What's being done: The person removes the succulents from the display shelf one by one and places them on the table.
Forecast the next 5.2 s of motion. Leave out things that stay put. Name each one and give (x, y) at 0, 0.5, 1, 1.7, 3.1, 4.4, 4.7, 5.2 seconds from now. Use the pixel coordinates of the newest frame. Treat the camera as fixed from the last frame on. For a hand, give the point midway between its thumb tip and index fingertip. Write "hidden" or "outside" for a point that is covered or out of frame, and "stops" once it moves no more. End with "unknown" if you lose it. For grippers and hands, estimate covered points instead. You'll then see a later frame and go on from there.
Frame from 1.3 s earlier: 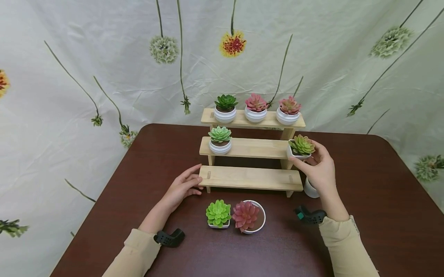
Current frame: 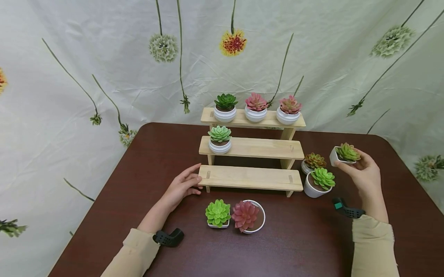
olive-green succulent in square white pot: (345, 155) (341, 162) (337, 164) stops
right hand: (334, 154) (330, 160) (328, 163) (341, 156) (287, 133) (220, 137) (214, 137) (211, 139)

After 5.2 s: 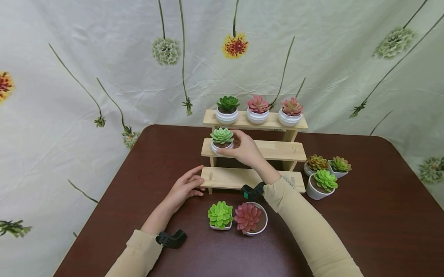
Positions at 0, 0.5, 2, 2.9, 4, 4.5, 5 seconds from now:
pale mint succulent in round white pot: (223, 141) (229, 142) (300, 152) (341, 164) (356, 180) (349, 185) (349, 186)
right hand: (213, 140) (220, 141) (289, 151) (332, 165) (346, 179) (340, 185) (336, 186)

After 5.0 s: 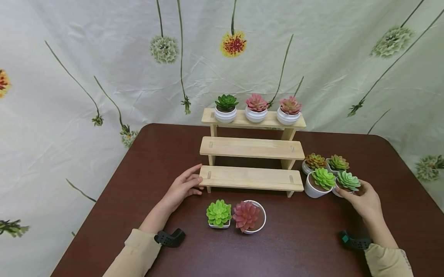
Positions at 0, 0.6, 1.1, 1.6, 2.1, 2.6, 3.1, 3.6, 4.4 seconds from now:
pink-and-green succulent in round white pot: (289, 111) (289, 111) (289, 111) (289, 111) (289, 111) (289, 111) (289, 111) (291, 113) (299, 128)
right hand: (334, 184) (345, 169) (341, 149) (324, 132) (302, 119) (284, 112) (281, 111) (283, 113) (291, 130)

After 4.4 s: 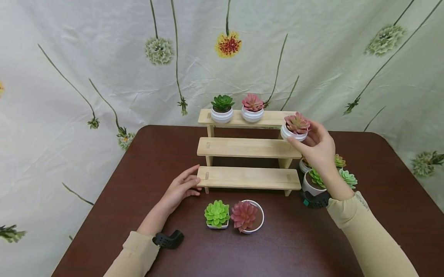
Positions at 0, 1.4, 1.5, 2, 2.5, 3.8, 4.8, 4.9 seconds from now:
pink-and-green succulent in round white pot: (296, 127) (289, 186) (288, 189) (286, 203) (285, 213) (281, 217) stops
right hand: (287, 129) (281, 185) (280, 189) (277, 202) (275, 212) (270, 216) (273, 171) (273, 165)

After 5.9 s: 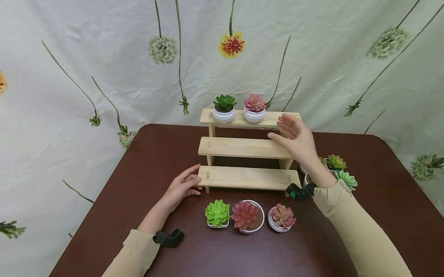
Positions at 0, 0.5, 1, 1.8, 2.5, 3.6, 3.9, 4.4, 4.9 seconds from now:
pink succulent in round white pot: (255, 109) (255, 109) (255, 108) (255, 108) (280, 112) (337, 127) (348, 133) (361, 147) (362, 159)
right hand: (267, 124) (257, 114) (251, 110) (247, 110) (271, 114) (325, 127) (337, 134) (350, 147) (352, 160)

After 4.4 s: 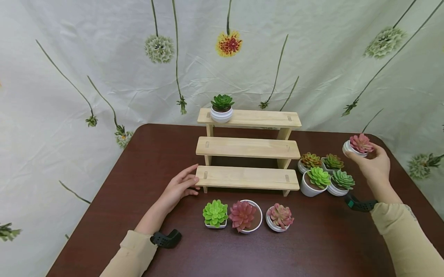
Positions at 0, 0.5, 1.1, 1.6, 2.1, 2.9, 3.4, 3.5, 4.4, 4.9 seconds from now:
pink succulent in round white pot: (359, 146) (359, 158) (355, 165) stops
right hand: (347, 147) (349, 159) (347, 166) (346, 163) (348, 151) (318, 121) (289, 113) (285, 111) (241, 110) (223, 110)

